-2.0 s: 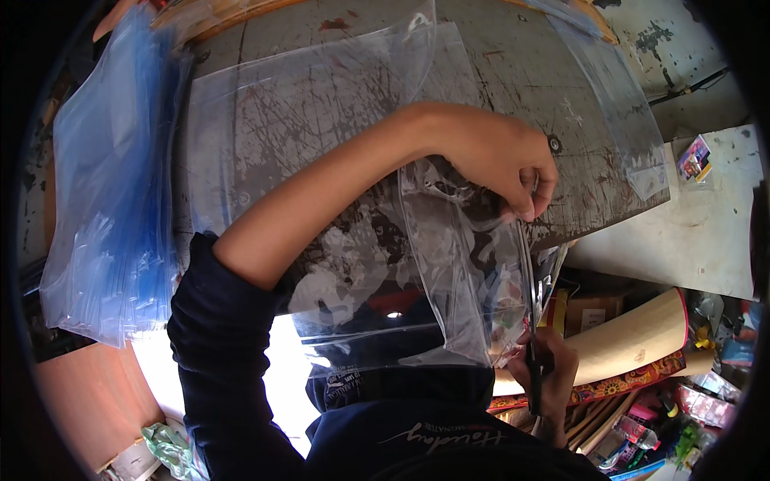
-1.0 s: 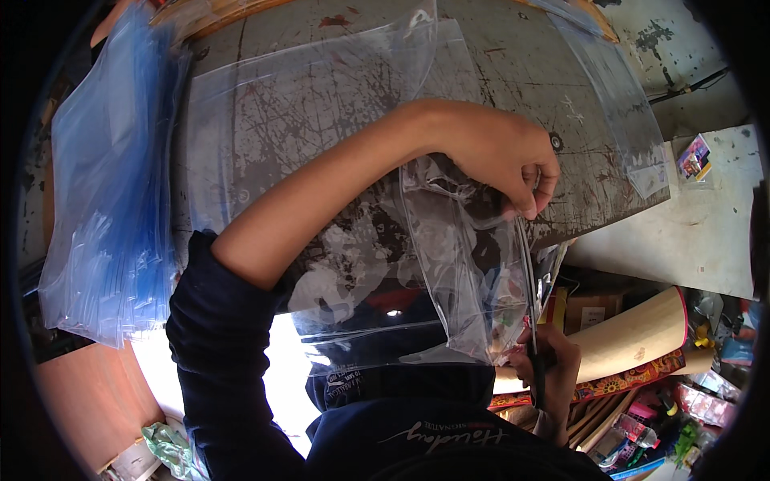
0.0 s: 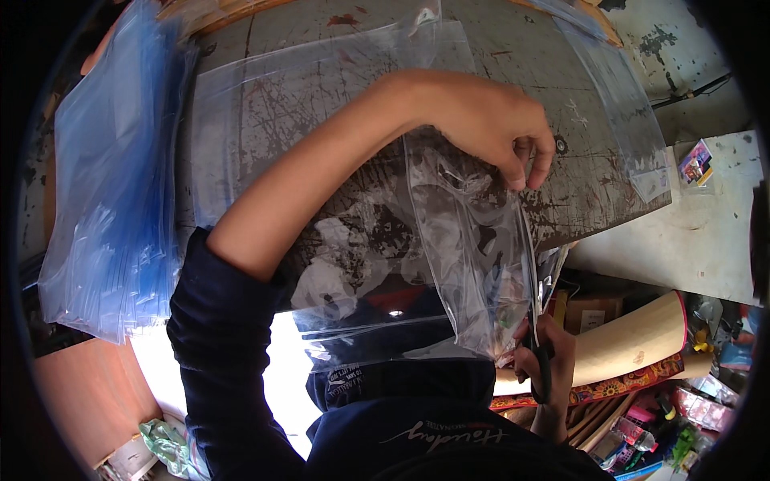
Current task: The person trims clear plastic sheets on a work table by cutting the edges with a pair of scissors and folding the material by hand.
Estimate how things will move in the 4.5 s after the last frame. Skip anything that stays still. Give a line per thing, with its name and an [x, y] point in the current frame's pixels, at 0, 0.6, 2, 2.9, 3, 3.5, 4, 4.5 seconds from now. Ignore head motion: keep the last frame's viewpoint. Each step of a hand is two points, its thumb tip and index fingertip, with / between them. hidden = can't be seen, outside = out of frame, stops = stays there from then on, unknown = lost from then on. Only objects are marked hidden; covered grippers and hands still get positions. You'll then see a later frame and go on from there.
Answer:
black-handled scissors: [534, 307] [532, 302] [537, 295] [538, 290] [539, 290] [539, 290] [536, 292] [537, 296]
clear plastic bag: [371, 209] [369, 210] [367, 202] [365, 200] stops
left hand: [516, 184]/[525, 179] [520, 187]/[527, 179] [523, 167]/[512, 165] [524, 167]/[511, 163] [526, 168]/[512, 162] [530, 167]/[512, 163] [529, 168]/[515, 166] [524, 162]/[523, 159]
right hand: [509, 353]/[518, 335] [503, 344]/[515, 328] [505, 348]/[522, 322] [504, 349]/[525, 312] [508, 356]/[524, 315] [505, 351]/[523, 313] [501, 351]/[515, 320] [513, 370]/[518, 329]

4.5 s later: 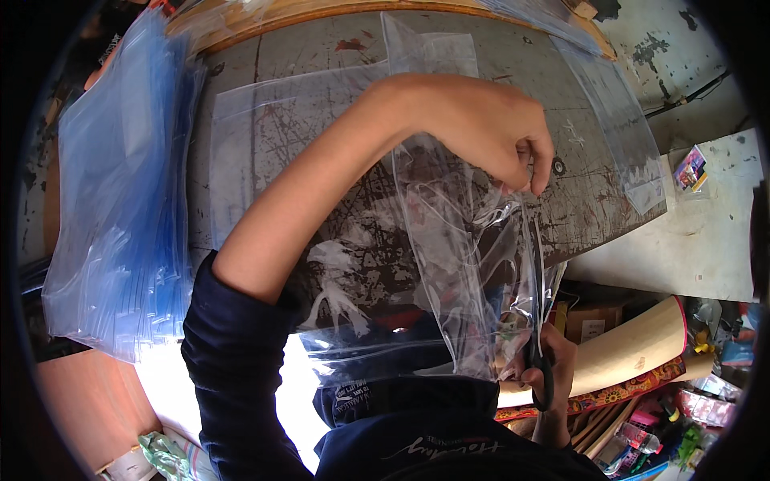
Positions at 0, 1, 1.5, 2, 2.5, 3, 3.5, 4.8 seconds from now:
black-handled scissors: [538, 310] [537, 292] [538, 293] [539, 290] [541, 275] [542, 275] [543, 277] [566, 268]
left hand: [525, 186]/[524, 183] [523, 173]/[520, 166] [515, 156]/[510, 151] [525, 158]/[509, 154] [522, 159]/[508, 155] [522, 160]/[508, 154] [526, 157]/[507, 151] [527, 156]/[504, 152]
right hand: [518, 381]/[521, 341] [508, 353]/[524, 321] [507, 356]/[522, 326] [510, 362]/[525, 320] [512, 344]/[528, 307] [510, 341]/[530, 309] [520, 353]/[528, 311] [533, 342]/[543, 303]

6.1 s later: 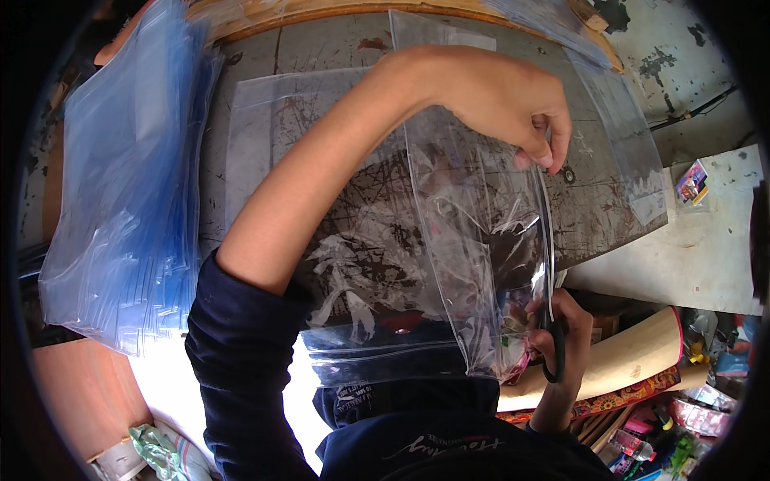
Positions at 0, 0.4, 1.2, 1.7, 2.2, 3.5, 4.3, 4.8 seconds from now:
black-handled scissors: [549, 274] [546, 271] [546, 273] [547, 257] [545, 255] [542, 247] [543, 252] [539, 246]
left hand: [547, 163]/[541, 162] [547, 162]/[545, 162] [518, 134]/[530, 136] [530, 129]/[537, 128] [528, 129]/[531, 128] [529, 130]/[564, 69] [534, 124]/[558, 96] [507, 72]/[497, 30]
right hand: [517, 339]/[532, 303] [515, 334]/[528, 306] [521, 343]/[532, 308] [515, 326]/[533, 294] [513, 323]/[531, 294] [504, 315]/[528, 284] [508, 322]/[530, 290] [506, 311]/[529, 276]

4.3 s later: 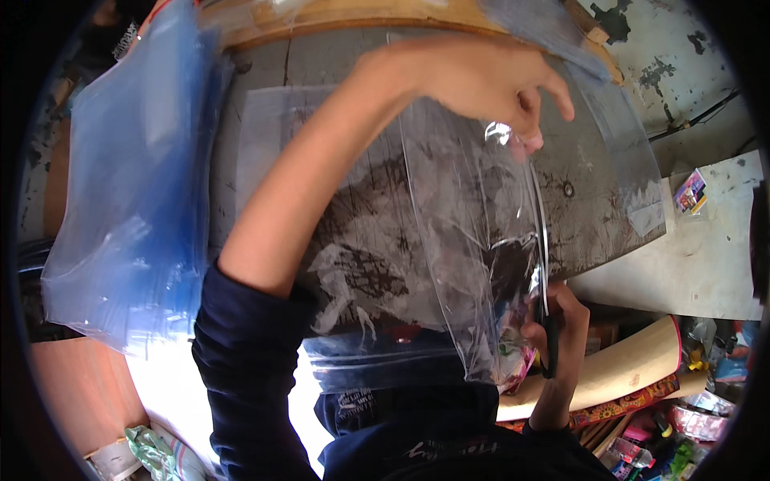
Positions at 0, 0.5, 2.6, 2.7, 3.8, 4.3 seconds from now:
black-handled scissors: [544, 265] [539, 260] [548, 256] [549, 256] [584, 230] [580, 240]
clear plastic bag: [385, 226] [387, 223] [393, 225] [394, 225] [414, 234] [401, 288]
left hand: [536, 142]/[560, 114] [512, 91]/[502, 49] [527, 93]/[517, 81] [527, 93]/[517, 81] [522, 158]/[516, 154] [552, 22]/[559, 3]
right hand: [510, 331]/[531, 301] [508, 321]/[530, 288] [509, 327]/[531, 293] [508, 327]/[531, 293] [577, 275]/[596, 250] [470, 349]/[497, 319]

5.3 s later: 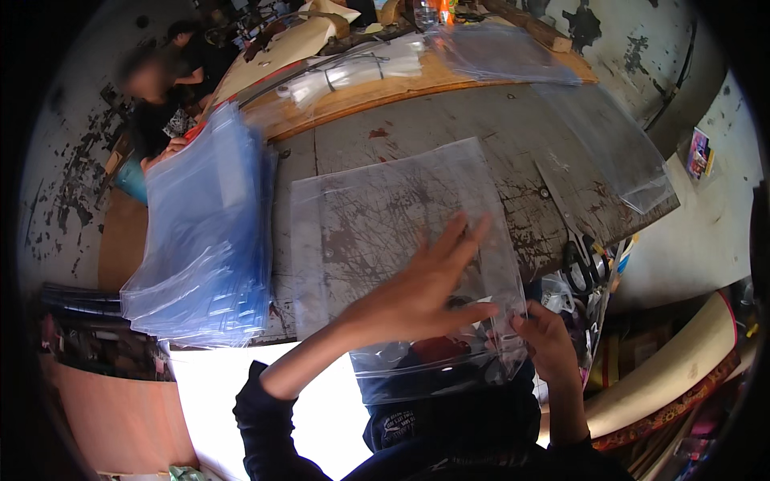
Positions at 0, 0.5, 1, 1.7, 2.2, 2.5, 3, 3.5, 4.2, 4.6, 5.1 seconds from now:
clear plastic bag: [407, 259] [412, 267] [177, 239] [203, 208] hidden hidden hidden hidden hidden hidden hidden
clear plastic bag: hidden hidden hidden hidden [501, 50] [503, 49] [469, 193] [489, 213] [484, 226] [488, 225] [489, 222]
left hand: [493, 316]/[483, 224] [343, 384]/[304, 360] [88, 343]/[66, 334] [200, 290]/[160, 269] [403, 274]/[401, 238] [403, 271]/[405, 236] [314, 261]/[307, 225] [453, 364]/[471, 321] [463, 356]/[451, 305] [462, 360]/[457, 307] [459, 370]/[477, 320]
right hand: [514, 319]/[510, 310] [537, 316]/[520, 304] [276, 217]/[261, 173] [388, 148]/[392, 139] [469, 72]/[476, 70] [484, 47]/[486, 48] [552, 307]/[543, 299] [473, 306]/[464, 277] [472, 299]/[467, 290] [474, 296]/[467, 286] [483, 289]/[472, 287]

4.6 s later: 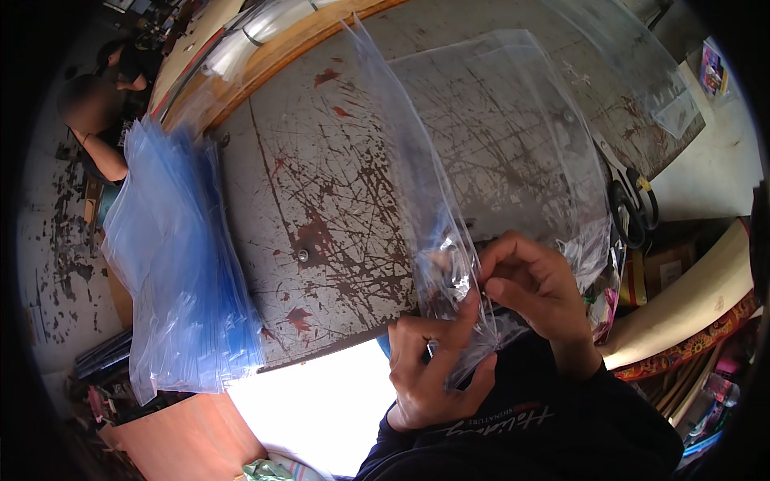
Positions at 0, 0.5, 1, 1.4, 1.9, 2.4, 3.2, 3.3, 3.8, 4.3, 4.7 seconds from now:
clear plastic bag: [493, 178] [494, 172] [496, 172] [495, 172] [495, 189] [477, 220] [474, 209] [470, 211] [471, 210] [438, 214] [434, 208]
left hand: [485, 352]/[470, 299] [484, 359]/[497, 309] [483, 361]/[498, 312] [485, 354]/[499, 309] [498, 398]/[520, 349] [507, 325]/[454, 257] [463, 314]/[443, 267] [455, 315]/[432, 272] [439, 324]/[439, 282] [352, 362]/[348, 318] [280, 340]/[267, 309]
right hand: [490, 284]/[479, 270] [501, 274]/[485, 271] [518, 250]/[485, 273] [513, 254]/[482, 275] [521, 250]/[503, 264] [498, 300]/[482, 301] [489, 285]/[495, 265] [484, 298]/[494, 269] [501, 286]/[497, 279] [515, 309]/[524, 277] [572, 273]/[589, 240]

